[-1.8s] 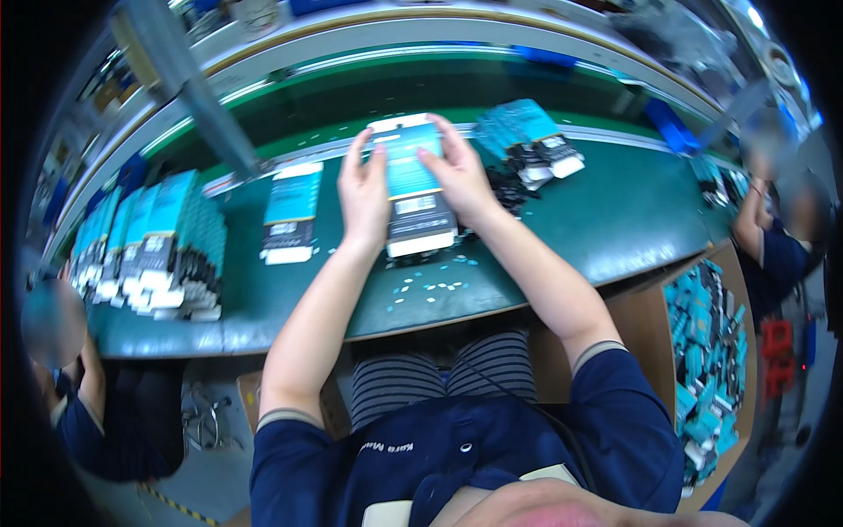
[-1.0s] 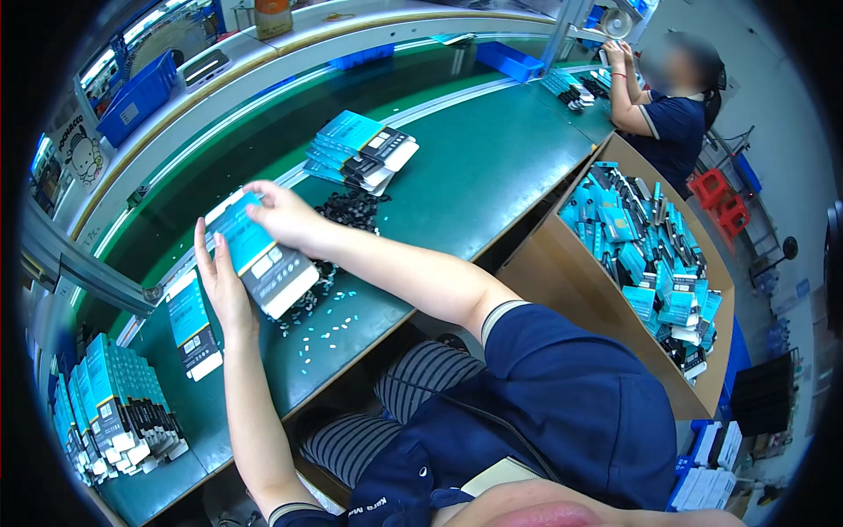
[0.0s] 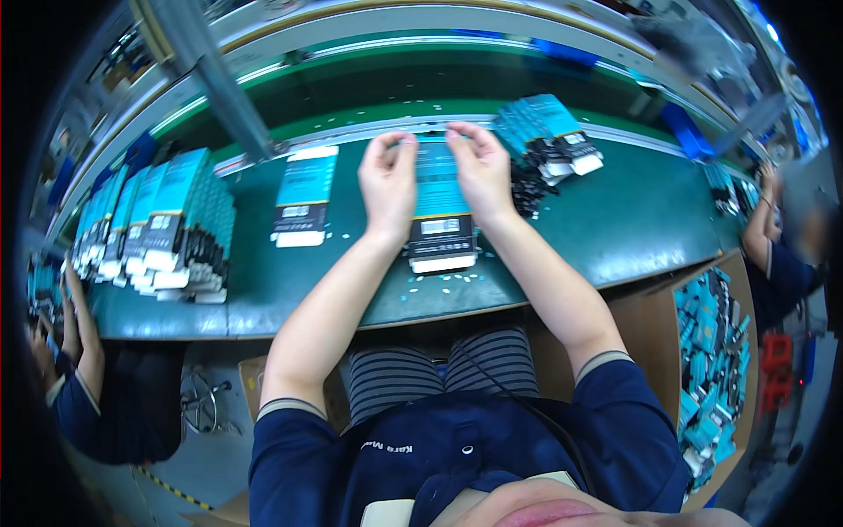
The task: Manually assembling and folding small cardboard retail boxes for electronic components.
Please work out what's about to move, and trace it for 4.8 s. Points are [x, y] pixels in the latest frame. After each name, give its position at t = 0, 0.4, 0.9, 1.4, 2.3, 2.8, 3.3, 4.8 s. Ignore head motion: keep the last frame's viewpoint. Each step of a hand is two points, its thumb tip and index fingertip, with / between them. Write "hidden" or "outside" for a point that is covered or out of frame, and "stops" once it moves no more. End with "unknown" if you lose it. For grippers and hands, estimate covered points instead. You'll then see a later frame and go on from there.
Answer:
flat teal and black retail box: [439, 200] [433, 207] [482, 134] [547, 123] [565, 123] stops
flat teal and black retail box: [304, 196] [304, 196] [304, 196] [322, 188] [410, 180] [442, 185] [442, 184] [453, 199]
left hand: [413, 140]/[409, 139] [412, 143]/[398, 150] [347, 126]/[321, 125] [334, 198]/[291, 164] [403, 142]/[406, 131] [436, 148]/[435, 133] [436, 152]/[439, 133] [432, 150]/[421, 147]
right hand: [450, 134]/[445, 129] [441, 135]/[454, 144] [500, 114]/[491, 108] [522, 105]/[529, 87] [439, 126]/[437, 116] [447, 128]/[442, 116] [446, 124]/[453, 110] [450, 137]/[440, 124]

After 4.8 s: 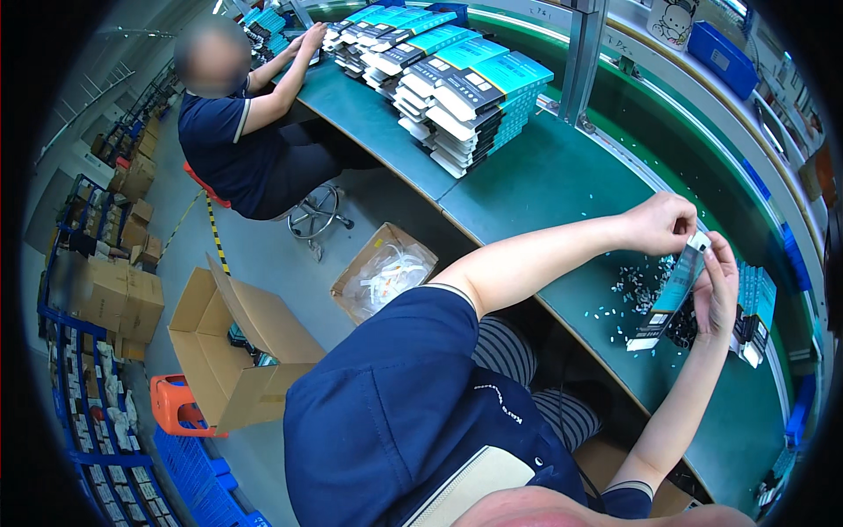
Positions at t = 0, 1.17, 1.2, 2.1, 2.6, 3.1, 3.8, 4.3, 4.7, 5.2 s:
flat teal and black retail box: [673, 290] [670, 218] [671, 218] [671, 276] [663, 281] [736, 276] [763, 302] [789, 341] hidden hidden
stack of flat teal and black boxes: [751, 314] [751, 314] [751, 314] [751, 314] [751, 314] [751, 314] [752, 308] [778, 334] hidden hidden
left hand: [691, 245]/[686, 235] [672, 165]/[689, 189] [670, 167]/[687, 190] [683, 215]/[682, 217] [673, 223]/[666, 220] [663, 178]/[658, 187] [760, 273]/[752, 279] [801, 308]/[793, 314] [802, 397]/[804, 381] unknown
right hand: [708, 250]/[708, 234] [691, 239]/[676, 246] [688, 239]/[675, 245] [711, 241]/[701, 240] [699, 240]/[700, 252] [742, 286]/[736, 276] [765, 304]/[755, 307] [787, 320]/[777, 317] unknown

